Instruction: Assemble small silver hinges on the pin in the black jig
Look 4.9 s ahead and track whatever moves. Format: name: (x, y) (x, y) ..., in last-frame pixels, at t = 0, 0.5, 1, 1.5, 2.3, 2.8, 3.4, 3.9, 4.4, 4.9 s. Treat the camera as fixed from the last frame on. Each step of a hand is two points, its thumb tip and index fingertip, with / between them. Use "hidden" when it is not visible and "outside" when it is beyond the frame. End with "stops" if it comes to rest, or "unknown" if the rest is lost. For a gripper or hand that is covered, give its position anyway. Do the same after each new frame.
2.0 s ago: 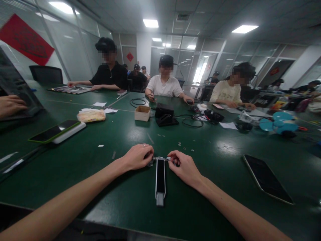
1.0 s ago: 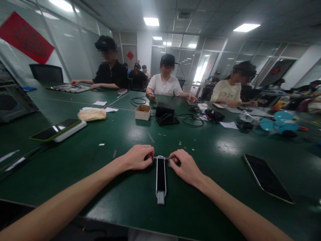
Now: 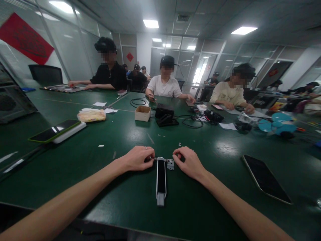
tiny metal washer: (180, 144) (180, 144) hidden hidden (177, 158) (179, 156) (180, 158) (178, 160) stops
right hand: (175, 155)/(174, 156) (184, 148)/(182, 145) (181, 147)/(179, 145) (181, 150)/(180, 151) (178, 159)/(179, 160) (181, 156)/(181, 157) (182, 156)/(181, 157) (180, 160)/(179, 162) (181, 159)/(176, 160) (179, 162)/(177, 162)

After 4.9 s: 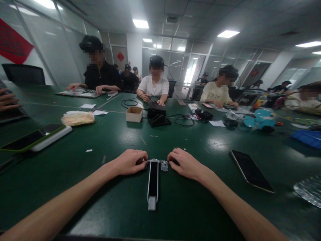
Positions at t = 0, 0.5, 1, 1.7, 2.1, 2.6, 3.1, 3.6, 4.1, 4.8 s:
right hand: (171, 162)/(169, 163) (170, 162)/(169, 163) (165, 160)/(163, 162) (165, 164)/(162, 163) (165, 163)/(162, 163) (165, 163)/(161, 162) (165, 163)/(162, 162) (164, 161)/(161, 162) (162, 162)/(159, 163) (185, 143)/(182, 142)

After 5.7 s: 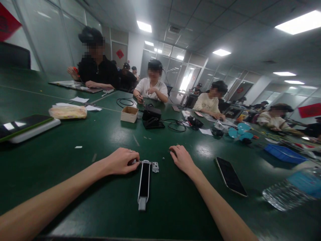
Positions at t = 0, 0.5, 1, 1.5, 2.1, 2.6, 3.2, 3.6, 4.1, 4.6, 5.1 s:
tiny metal washer: (171, 151) (169, 150) (148, 162) (147, 161) hidden hidden hidden hidden hidden hidden hidden
left hand: (139, 163)/(137, 163) (139, 162)/(137, 162) (146, 164)/(146, 164) (145, 168)/(144, 165) (142, 164)/(147, 157) (137, 161)/(139, 159) (138, 165)/(140, 162) (138, 165)/(139, 163) (139, 164)/(140, 162) stops
right hand: (171, 152)/(169, 150) (169, 151)/(168, 152) (150, 166)/(146, 166) (151, 165)/(145, 165) (156, 160)/(152, 159) (158, 160)/(157, 162) (155, 165)/(155, 165) (155, 165)/(154, 166) (155, 165)/(154, 165) (155, 165)/(154, 165) (172, 153)/(170, 152)

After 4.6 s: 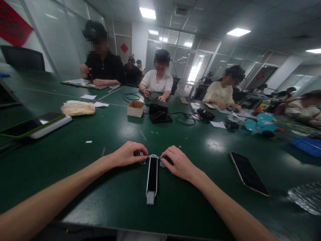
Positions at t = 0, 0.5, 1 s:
right hand: (163, 160)/(161, 159) (181, 147)/(178, 146) (170, 154)/(169, 154)

